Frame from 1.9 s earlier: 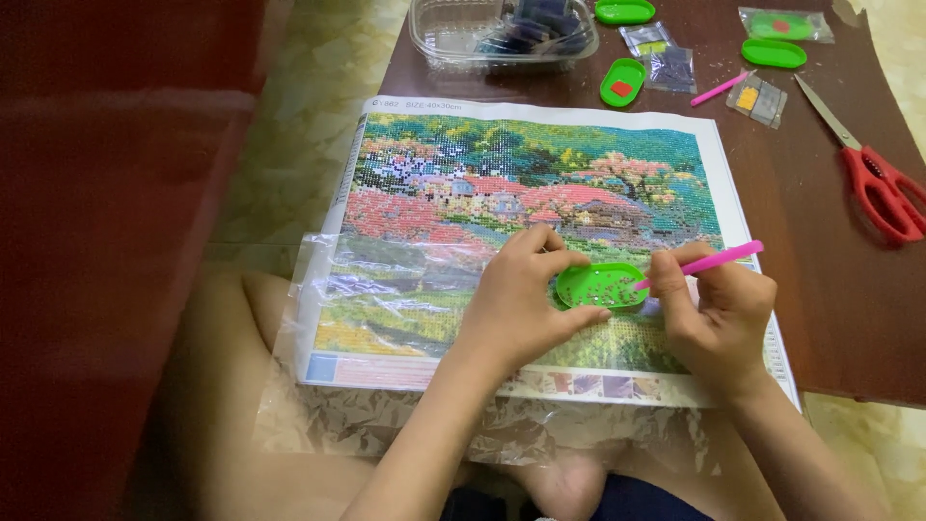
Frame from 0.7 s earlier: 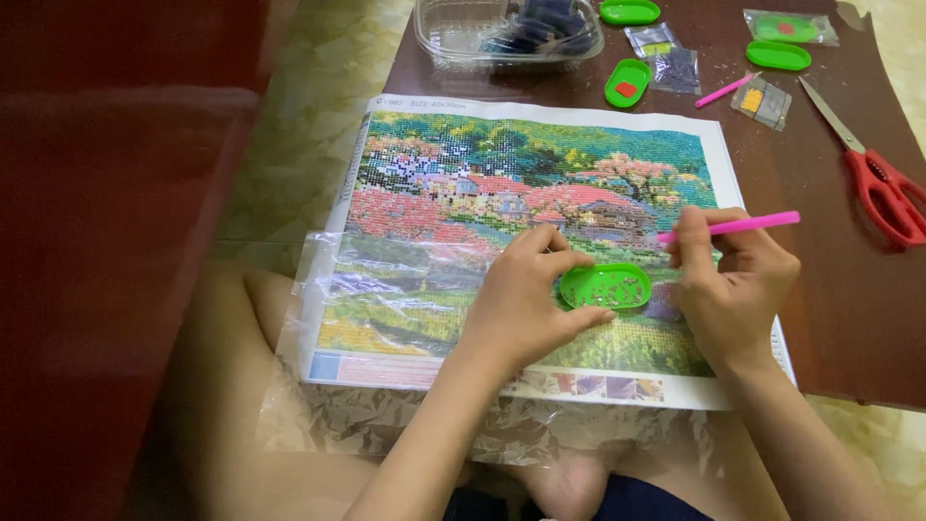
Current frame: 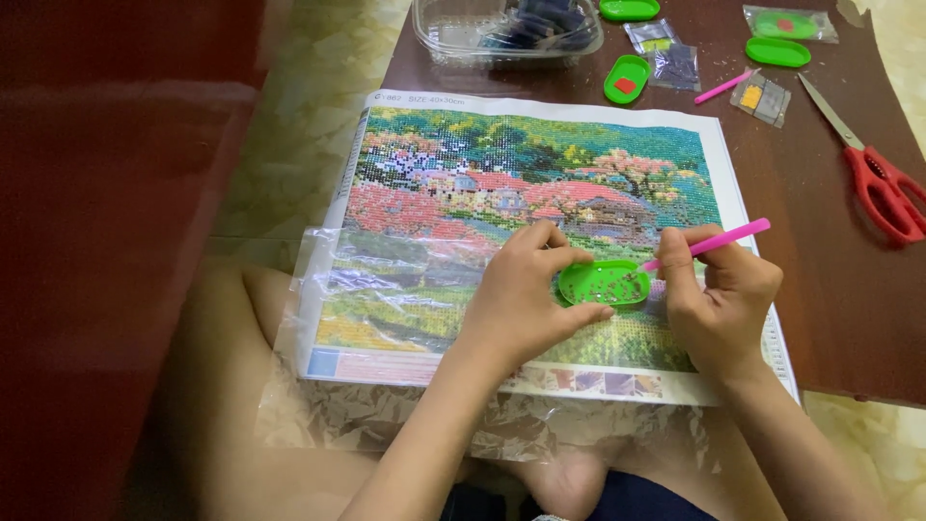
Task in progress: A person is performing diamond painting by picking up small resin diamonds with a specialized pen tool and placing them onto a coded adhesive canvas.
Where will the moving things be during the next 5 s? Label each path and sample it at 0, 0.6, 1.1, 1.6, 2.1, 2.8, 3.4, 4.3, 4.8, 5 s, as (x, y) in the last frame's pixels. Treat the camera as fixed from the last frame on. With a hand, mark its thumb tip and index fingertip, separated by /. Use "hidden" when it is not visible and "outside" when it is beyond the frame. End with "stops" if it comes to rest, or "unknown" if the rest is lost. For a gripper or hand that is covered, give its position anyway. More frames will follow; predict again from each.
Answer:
pink diamond painting pen: (705, 246) (719, 220) (705, 220) (719, 244) (717, 245) (708, 224) (716, 259) (717, 254) (728, 214) (721, 216)
right hand: (670, 231)/(662, 251) (683, 202)/(665, 230) (668, 204)/(660, 221) (682, 229)/(672, 252) (678, 231)/(668, 252) (671, 208)/(664, 222) (678, 243)/(664, 269) (679, 237)/(670, 258) (694, 195)/(677, 223) (686, 198)/(671, 223)

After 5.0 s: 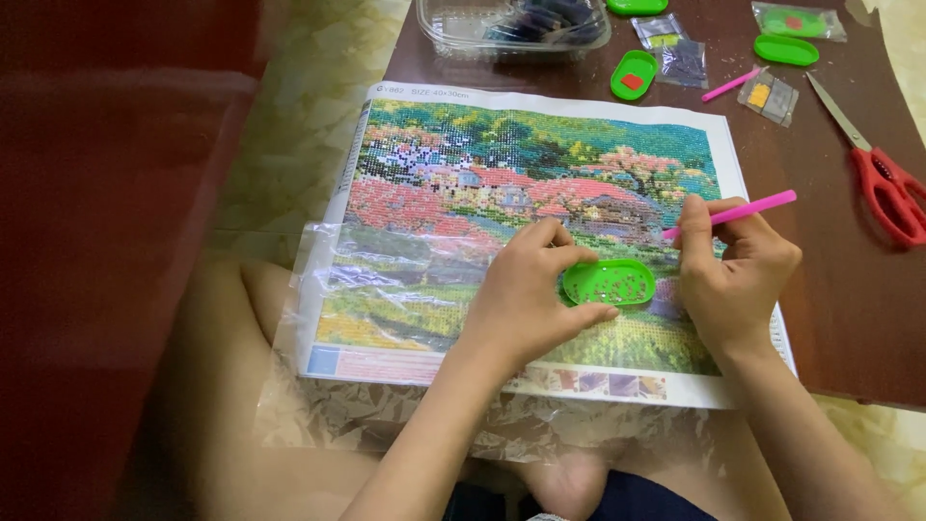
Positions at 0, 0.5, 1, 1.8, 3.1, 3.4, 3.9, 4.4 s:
pink diamond painting pen: (729, 216) (727, 216) (729, 218) (729, 218) (722, 217) (752, 225) (733, 259) (761, 235)
right hand: (694, 197)/(678, 221) (694, 196)/(680, 223) (695, 199)/(678, 223) (694, 200)/(675, 229) (686, 201)/(672, 226) (714, 201)/(693, 233) (694, 243)/(679, 271) (723, 213)/(702, 242)

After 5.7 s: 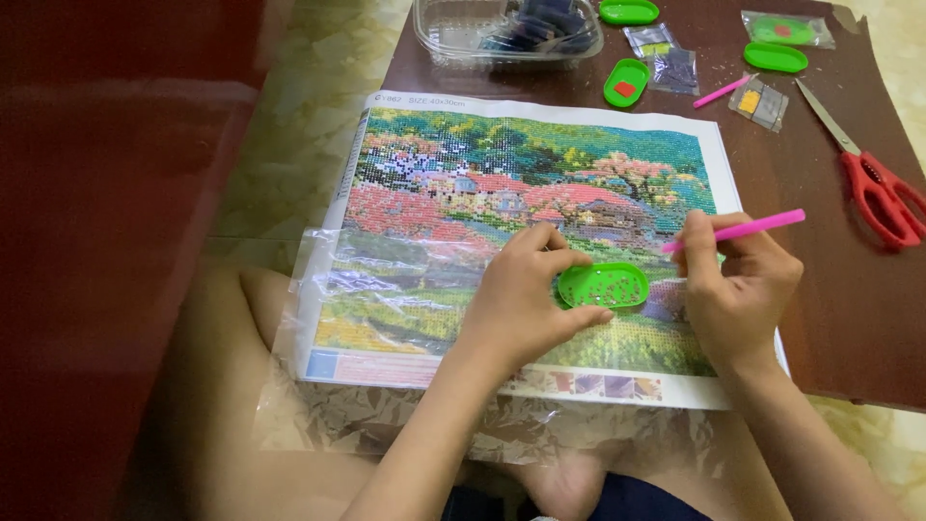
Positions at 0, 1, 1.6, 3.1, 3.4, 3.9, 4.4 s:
pink diamond painting pen: (732, 232) (734, 238) (737, 228) (689, 279) (709, 272) (733, 230) (735, 229)
right hand: (695, 214)/(676, 247) (695, 221)/(679, 246) (703, 211)/(687, 234) (652, 265)/(642, 286) (668, 256)/(656, 276) (699, 211)/(682, 236) (701, 211)/(689, 233)

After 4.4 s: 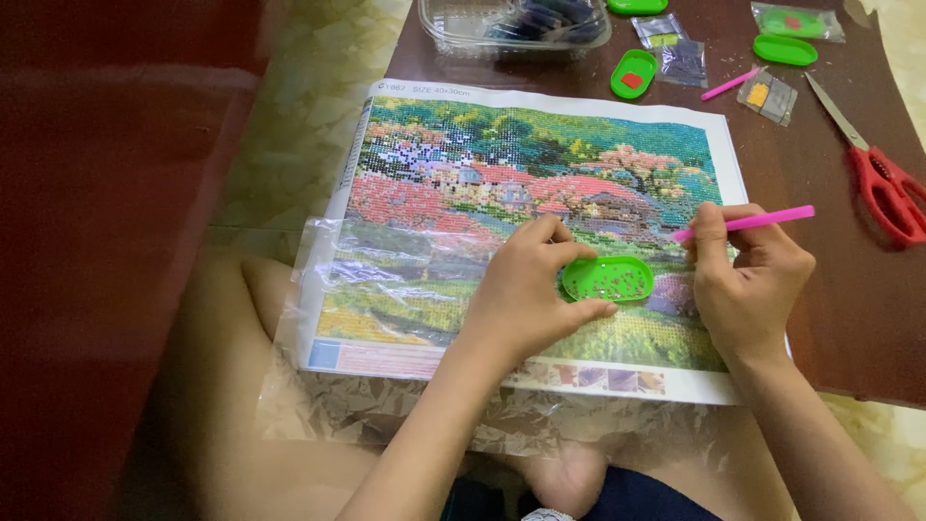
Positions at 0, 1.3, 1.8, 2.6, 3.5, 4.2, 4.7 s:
pink diamond painting pen: (742, 223) (761, 223) (744, 218) (742, 218) (744, 223) (752, 269) (689, 265)
right hand: (708, 204)/(695, 227) (722, 202)/(703, 230) (708, 200)/(689, 228) (704, 201)/(686, 226) (709, 203)/(694, 220) (719, 237)/(695, 213) (648, 253)/(631, 278)

